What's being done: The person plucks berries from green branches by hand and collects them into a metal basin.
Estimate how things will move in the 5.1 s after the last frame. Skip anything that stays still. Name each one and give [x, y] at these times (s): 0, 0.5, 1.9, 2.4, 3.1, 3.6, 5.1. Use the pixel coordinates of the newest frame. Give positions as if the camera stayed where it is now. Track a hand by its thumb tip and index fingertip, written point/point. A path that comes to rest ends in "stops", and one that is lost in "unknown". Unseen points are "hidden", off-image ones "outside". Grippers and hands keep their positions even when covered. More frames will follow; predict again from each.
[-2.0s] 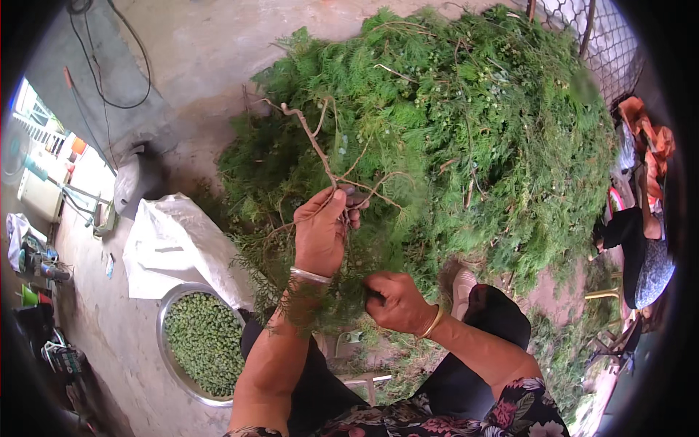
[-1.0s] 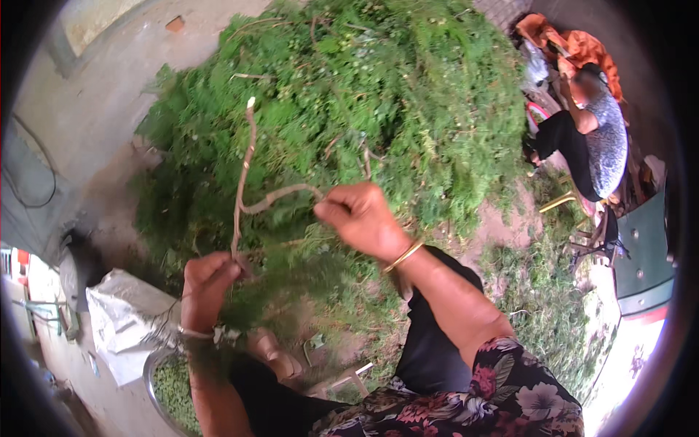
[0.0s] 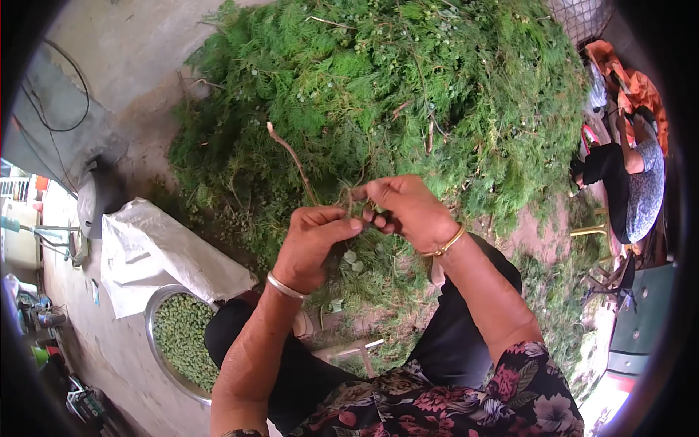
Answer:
green cypress branch with woody stem: [333, 210] [293, 199] [297, 197] [313, 204] [321, 203] [283, 197] [331, 210]
left hand: [356, 226]/[360, 225] [293, 188]/[300, 187] [300, 186]/[307, 189] [329, 202]/[330, 208] [322, 194]/[327, 195] [277, 182]/[282, 183] [355, 211]/[354, 218]
right hand: [367, 189]/[356, 197] [384, 184]/[373, 179] [369, 204]/[367, 200] [355, 213]/[366, 215] [352, 210]/[358, 209] [382, 184]/[372, 190] [361, 224]/[363, 231]

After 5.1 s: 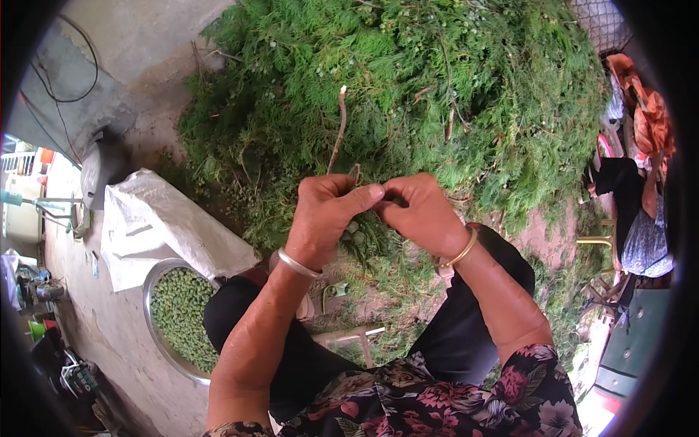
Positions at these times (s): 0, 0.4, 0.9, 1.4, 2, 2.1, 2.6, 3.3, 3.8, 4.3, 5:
green cypress branch with woody stem: [349, 188] [341, 186] [330, 183] [328, 181] [340, 185] [338, 186] [319, 180] [352, 201] [331, 187] [350, 187] [342, 187]
left hand: [376, 190]/[373, 198] [358, 187]/[361, 188] [348, 173]/[341, 187] [338, 168]/[336, 171] [356, 184]/[353, 182] [356, 184]/[354, 180] [332, 170]/[329, 173] [360, 208]/[362, 202] [357, 198]/[335, 182] [364, 189]/[369, 189] [357, 199]/[356, 196]
right hand: [380, 205]/[381, 212] [382, 203]/[384, 209] [362, 209]/[366, 210] [393, 186]/[391, 188] [374, 200]/[376, 200] [377, 199]/[378, 202] [398, 184]/[384, 183] [366, 217]/[346, 176] [366, 203]/[369, 149] [384, 190]/[378, 180] [372, 202]/[375, 173]

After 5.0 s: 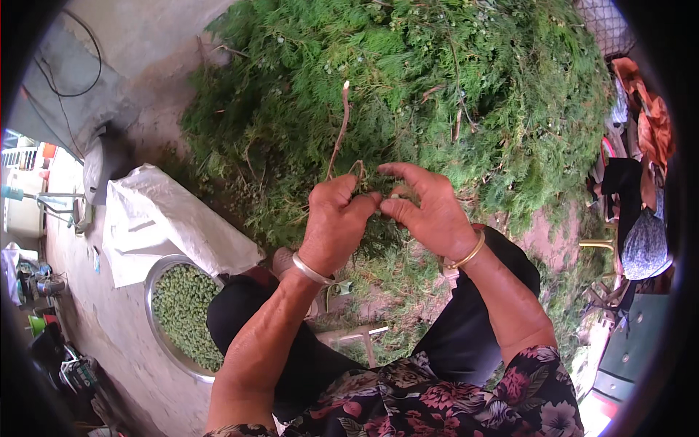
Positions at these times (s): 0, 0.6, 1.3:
green cypress branch with woody stem: [352, 186] [336, 182] [343, 185]
left hand: [367, 198]/[365, 195] [347, 164]/[346, 165] [361, 175]/[361, 179]
right hand: [383, 202]/[385, 173] [379, 211]/[379, 210] [386, 198]/[386, 192]

